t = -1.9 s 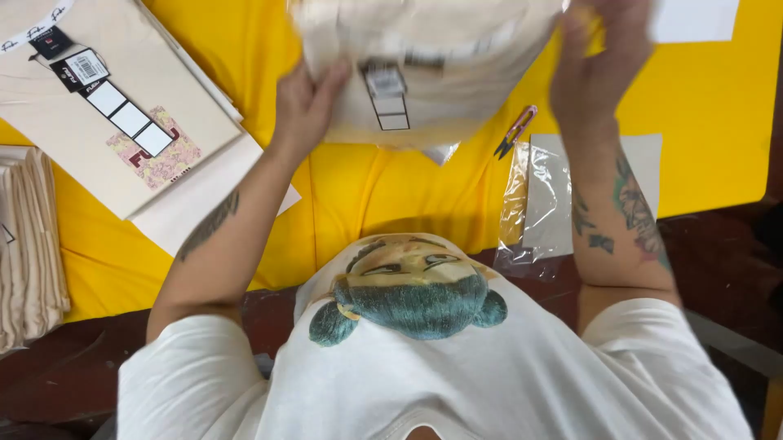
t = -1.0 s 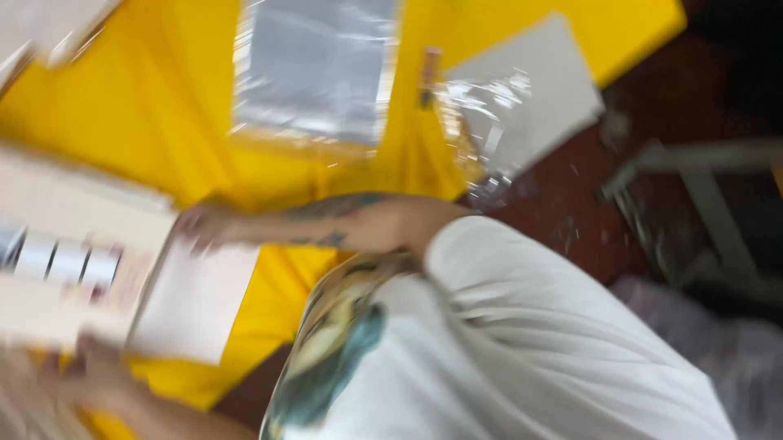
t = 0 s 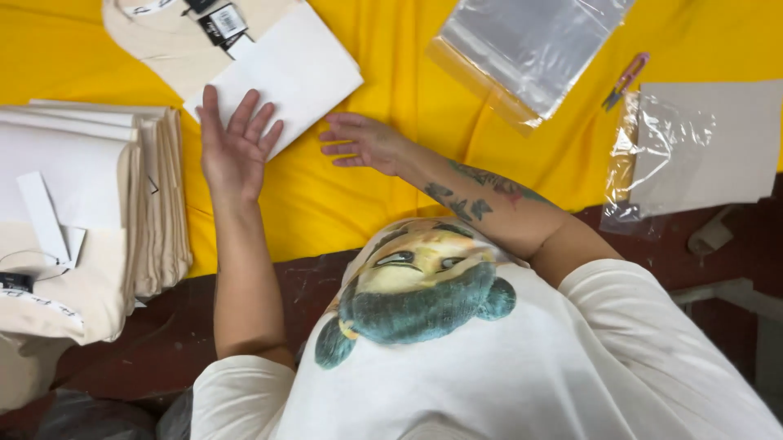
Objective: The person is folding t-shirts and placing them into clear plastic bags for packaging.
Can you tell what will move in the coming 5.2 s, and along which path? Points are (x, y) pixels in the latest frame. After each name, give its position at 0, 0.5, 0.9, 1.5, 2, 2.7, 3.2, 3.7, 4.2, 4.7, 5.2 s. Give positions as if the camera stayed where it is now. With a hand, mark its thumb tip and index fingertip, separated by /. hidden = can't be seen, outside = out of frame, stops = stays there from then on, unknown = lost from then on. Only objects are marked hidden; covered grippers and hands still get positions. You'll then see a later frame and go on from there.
folded cream t-shirt with tags and white paper: (239, 49) (247, 57) (391, 118) (443, 141) (428, 138) (428, 138) (428, 138) (428, 138) (428, 138) (435, 134) (482, 132)
clear plastic bag: (538, 43) (538, 43) (538, 43) (585, 44) (623, 8) (608, 20) (600, 31) (591, 31) (594, 34) (610, 27) (611, 20)
left hand: (208, 108)/(211, 86) (186, 3)/outside (301, 118)/(277, 93) (457, 70)/(451, 40) (543, 29)/(525, 37) (506, 57)/(504, 60) (508, 44)/(497, 65) (548, 23)/outside (518, 49)/(514, 52) (438, 67)/(418, 59) (487, 73)/(481, 40)
right hand: (332, 125)/(330, 123) (299, 102)/(300, 95) (448, 118)/(427, 95) (516, 82)/(532, 63) (562, 33)/(557, 38) (517, 78)/(532, 47) (594, 2)/(588, 7) outside outside (551, 13)/(519, 8) (524, 42)/(502, 26)

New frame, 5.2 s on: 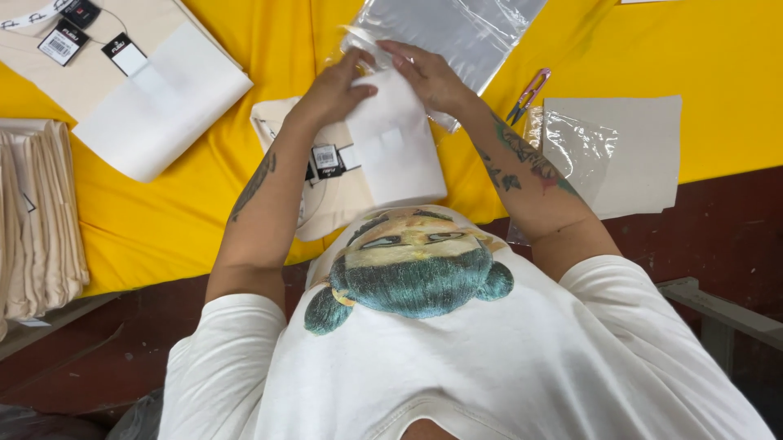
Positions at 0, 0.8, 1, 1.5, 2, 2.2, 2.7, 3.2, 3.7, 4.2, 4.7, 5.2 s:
folded cream t-shirt with tags and white paper: (351, 149) (369, 107) (390, 111) (395, 111) (393, 113) (393, 114) (390, 112) (384, 107) (399, 104) (404, 111) stops
clear plastic bag: (440, 43) (441, 34) (432, 32) (440, 33) (437, 39) (434, 40) (433, 42) (410, 53) (399, 47) (407, 50) stops
left hand: (373, 88)/(366, 55) (337, 38)/(339, 17) (336, 50)/(332, 30) (428, 79)/(442, 65) (409, 102)/(438, 95) (425, 98)/(449, 85) (423, 122)/(451, 119) (342, 74)/(360, 60) (348, 87)/(341, 82) (387, 116)/(382, 115) (381, 118)/(381, 107) (370, 92)/(374, 84)
right hand: (394, 60)/(379, 43) (465, 68)/(461, 75) (465, 74)/(459, 65) (463, 101)/(479, 80) (458, 87)/(456, 81) (462, 85)/(459, 92) (463, 94)/(464, 95) (427, 92)/(454, 75) (420, 86)/(418, 72) (420, 88)/(424, 85) (431, 62)/(435, 63) (430, 78)/(431, 80)

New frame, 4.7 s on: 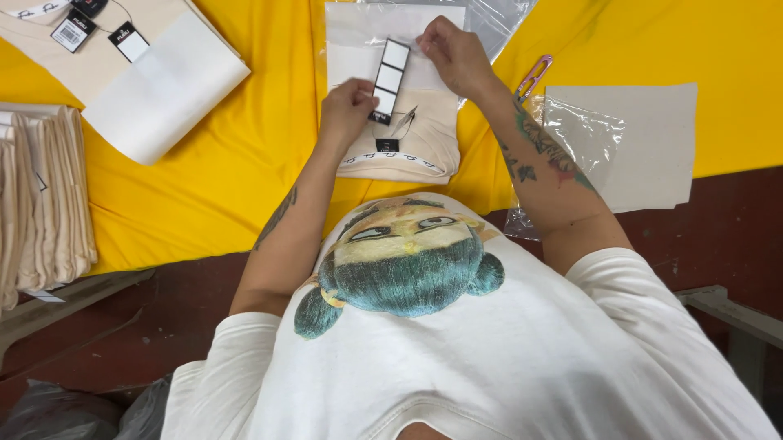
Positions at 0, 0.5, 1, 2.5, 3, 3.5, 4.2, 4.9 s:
folded cream t-shirt with tags and white paper: (394, 95) (393, 93) (394, 96) (396, 94) (393, 94) (379, 101) (393, 63) (416, 64)
clear plastic bag: (398, 31) (394, 33) (396, 37) (402, 44) (397, 44) (382, 67) (425, 33) (416, 69)
left hand: (374, 101)/(375, 91) (362, 74)/(367, 67) (382, 106)/(384, 95) (398, 107)/(395, 75) (390, 97)/(374, 72) (365, 173)/(365, 167) (353, 104)/(372, 90) (400, 118)/(407, 131)
right hand: (422, 43)/(427, 43) (419, 57)/(420, 59) (422, 66)/(424, 64) (420, 75)/(421, 74) (417, 79)/(415, 76) (405, 78)/(408, 82) (390, 76)/(392, 76) (449, 150)/(461, 132)

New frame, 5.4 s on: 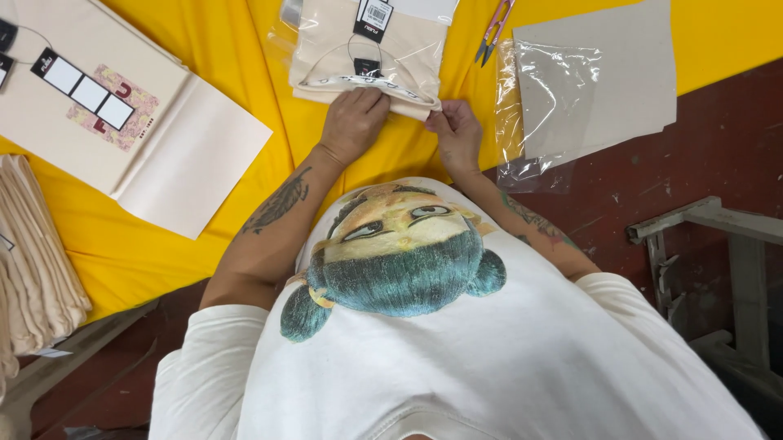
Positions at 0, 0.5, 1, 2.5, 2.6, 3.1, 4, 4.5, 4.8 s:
folded cream t-shirt with tags and white paper: (377, 34) (375, 32) (373, 37) outside outside (371, 13) (340, 23) (322, 52) (311, 64)
clear plastic bag: (373, 39) (372, 37) (370, 40) outside outside (365, 22) (338, 55) (318, 69) (306, 79)
left hand: (390, 105)/(387, 103) (391, 108)/(395, 101) (316, 81)/(325, 68) (332, 61)/(339, 45) (342, 64)/(346, 46) (344, 62)/(342, 54) (310, 72)/(317, 79) (259, 102)/(255, 89) (255, 123)/(257, 118)
right hand: (433, 112)/(435, 107) (439, 103)/(429, 105) (411, 114)/(419, 110) (362, 72)/(363, 81) (345, 69)/(349, 55) (313, 92)/(305, 89) (303, 155)/(289, 132) (360, 175)/(342, 139) (314, 83)/(298, 38)

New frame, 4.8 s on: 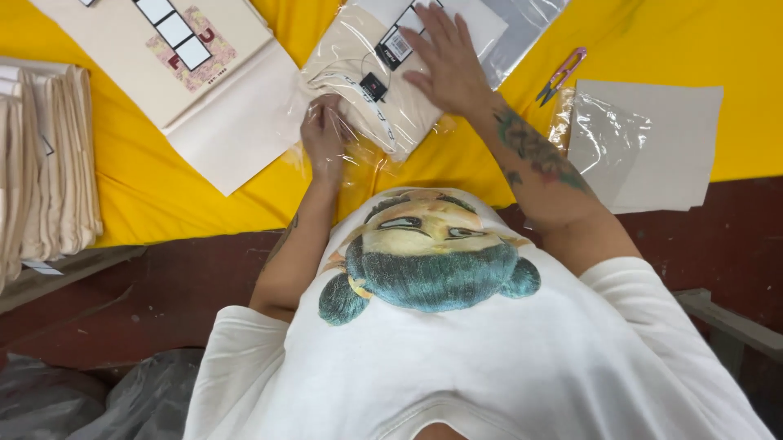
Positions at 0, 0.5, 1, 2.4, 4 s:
folded cream t-shirt with tags and white paper: (401, 61) (432, 107) (438, 102) (449, 128) (465, 8)
clear plastic bag: (391, 73) (418, 105) (422, 105) (429, 129) (457, 27)
left hand: (329, 101)/(332, 97) (362, 84)/(363, 84) (364, 111)/(370, 113) (328, 122)/(364, 135) outside
right hand: (401, 79)/(399, 34) (416, 118)/(440, 81) (422, 103)/(435, 50) (391, 106)/(395, 74) (461, 10)/outside

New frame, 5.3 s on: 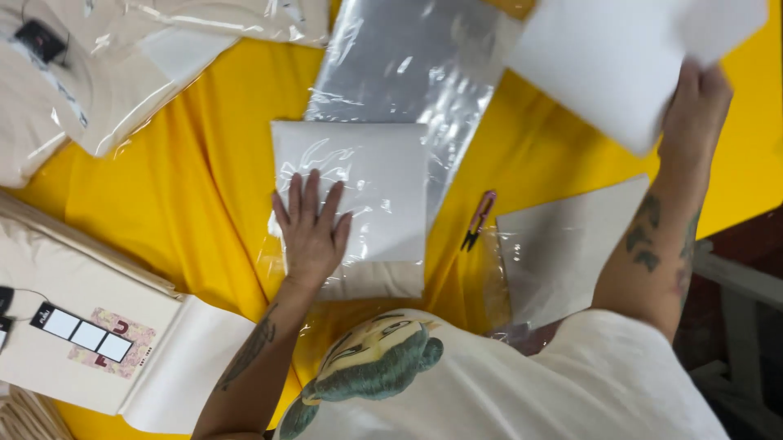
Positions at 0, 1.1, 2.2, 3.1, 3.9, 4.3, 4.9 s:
clear plastic bag: (349, 226) (357, 232) (357, 232) (357, 232) (363, 227) (362, 249) (358, 257)
white paper sheets: (618, 59) (699, 167) outside stops
grey cardboard sheets: (573, 254) (573, 254) (579, 233) (662, 111) (670, 182) stops
crumpled clear plastic bag: (538, 279) (538, 279) (538, 279) (546, 173) (569, 226) stops
left hand: (349, 212)/(340, 183) (324, 292)/(308, 268) (353, 274)/(342, 256) (357, 294)/(351, 275) (315, 320)/(294, 295) (299, 337)/(289, 308) (295, 316)/(284, 302)
right hand: (689, 56)/(688, 81) (594, 99)/(652, 71) (627, 229)/(690, 239) (663, 158)/(715, 170) (429, 288)/(407, 278) (424, 302)/(410, 292) (396, 345)/(405, 311)

